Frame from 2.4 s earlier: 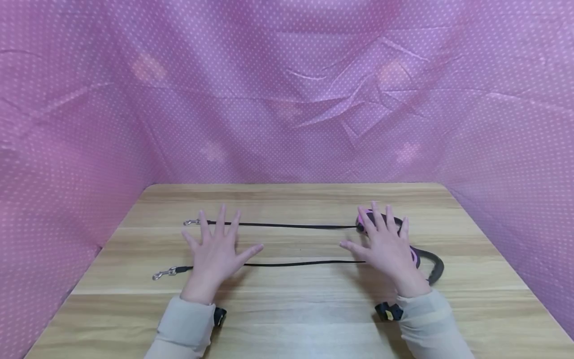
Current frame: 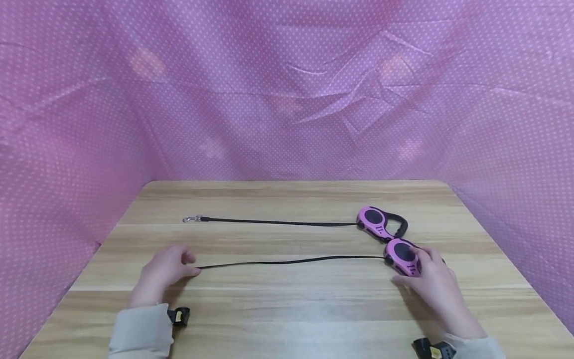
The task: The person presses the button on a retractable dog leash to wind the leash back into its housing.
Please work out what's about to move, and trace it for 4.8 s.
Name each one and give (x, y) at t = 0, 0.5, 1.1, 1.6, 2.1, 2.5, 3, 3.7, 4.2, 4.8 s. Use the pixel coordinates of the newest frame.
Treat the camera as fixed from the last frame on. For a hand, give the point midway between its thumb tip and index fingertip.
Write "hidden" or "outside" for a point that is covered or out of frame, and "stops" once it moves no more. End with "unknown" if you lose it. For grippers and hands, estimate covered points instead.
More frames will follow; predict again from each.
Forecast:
pink retractable dog leash: (405, 256) (405, 255) (406, 255) (406, 254) (409, 250) (419, 250) stops
left hand: (193, 266) (183, 268) (182, 270) (183, 261) (186, 244) (190, 233) (186, 231) (185, 229) (188, 230) (192, 231)
right hand: (398, 262) (406, 269) (409, 277) (402, 283) (400, 273) (404, 268) stops

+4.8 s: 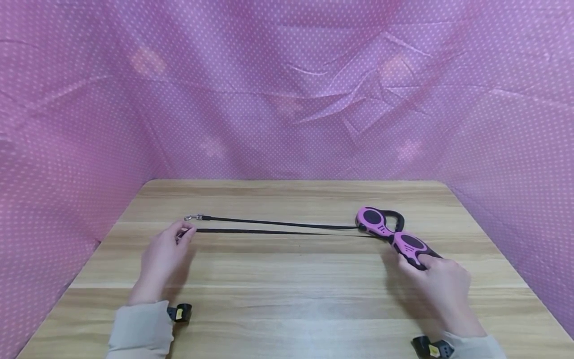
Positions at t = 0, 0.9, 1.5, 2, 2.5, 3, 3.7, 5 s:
pink retractable dog leash: (413, 247) (406, 249) (399, 249) (394, 247) (393, 244) (393, 241) (387, 236) (374, 239)
left hand: (191, 227) (202, 230) (207, 231) (211, 232) (214, 234) (213, 238) (212, 239) (223, 239)
right hand: (404, 265) (400, 270) (394, 269) (392, 269) (391, 264) (390, 259) (388, 254) (379, 260)

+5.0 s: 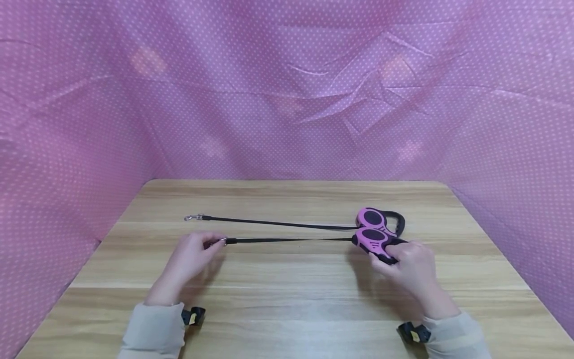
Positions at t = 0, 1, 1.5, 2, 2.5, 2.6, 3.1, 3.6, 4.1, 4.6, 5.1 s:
pink retractable dog leash: (374, 240) (366, 244) (362, 246) (361, 250) (359, 251) (358, 251) (356, 253) (354, 254) (351, 254) (348, 255) (344, 256)
left hand: (222, 239) (229, 242) (233, 245) (238, 248) (243, 250) (244, 251) (248, 252) (251, 254) (253, 254) (256, 255) (258, 257)
right hand: (379, 261) (373, 265) (371, 267) (370, 269) (367, 271) (367, 271) (365, 272) (364, 273) (361, 274) (357, 276) (353, 277)

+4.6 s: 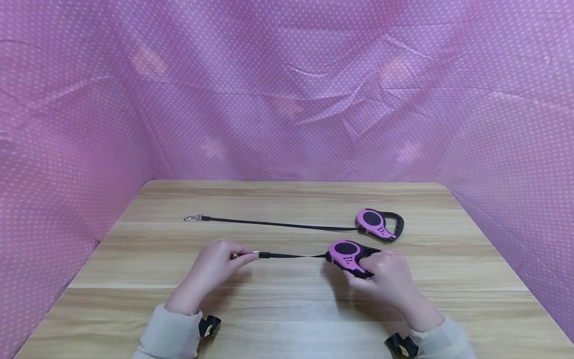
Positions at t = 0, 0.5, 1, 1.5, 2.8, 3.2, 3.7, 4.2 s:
pink retractable dog leash: (346, 255) (342, 255) (339, 254) (337, 255) (328, 259) (327, 259) (327, 262) (324, 264)
left hand: (254, 254) (256, 256) (258, 257) (259, 257) (263, 261) (265, 263) (268, 267) (270, 267)
right hand: (354, 275) (350, 276) (346, 277) (343, 281) (335, 288) (335, 289) (335, 292) (334, 294)

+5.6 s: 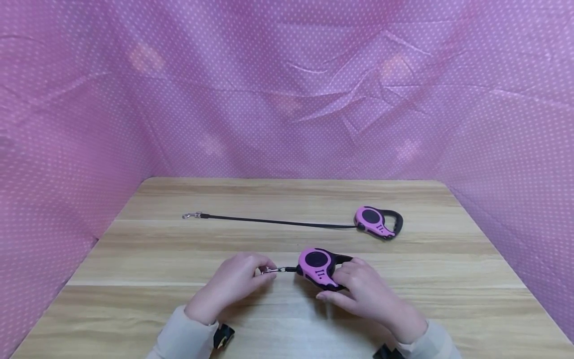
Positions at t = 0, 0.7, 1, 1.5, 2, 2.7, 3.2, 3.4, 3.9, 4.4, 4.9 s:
left hand: (272, 272) (270, 281) (270, 282) (266, 281) (265, 282) (255, 262) (240, 244) (237, 242) (230, 238) (226, 236) (222, 234)
right hand: (326, 295) (327, 296) (327, 298) (326, 306) (325, 308) (333, 276) (346, 260) (351, 255) (361, 246) (374, 240) (381, 234)

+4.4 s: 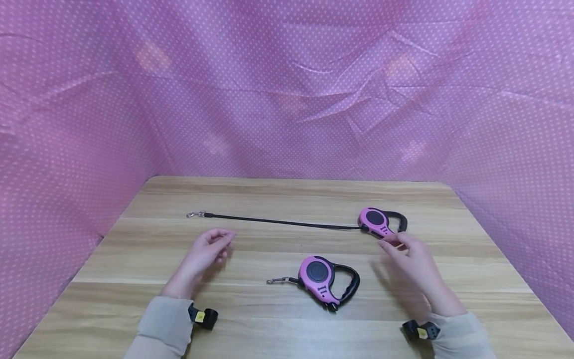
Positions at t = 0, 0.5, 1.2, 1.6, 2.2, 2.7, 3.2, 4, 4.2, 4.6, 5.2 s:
left hand: (230, 235) (225, 233) (218, 228) (217, 223) (209, 217) (203, 210) (201, 208) (205, 221) (204, 227) (206, 233) (210, 230)
right hand: (377, 241) (385, 236) (393, 233) (394, 232) (392, 230) (392, 227) (387, 228) (381, 236) (380, 238) (380, 242) (382, 250)

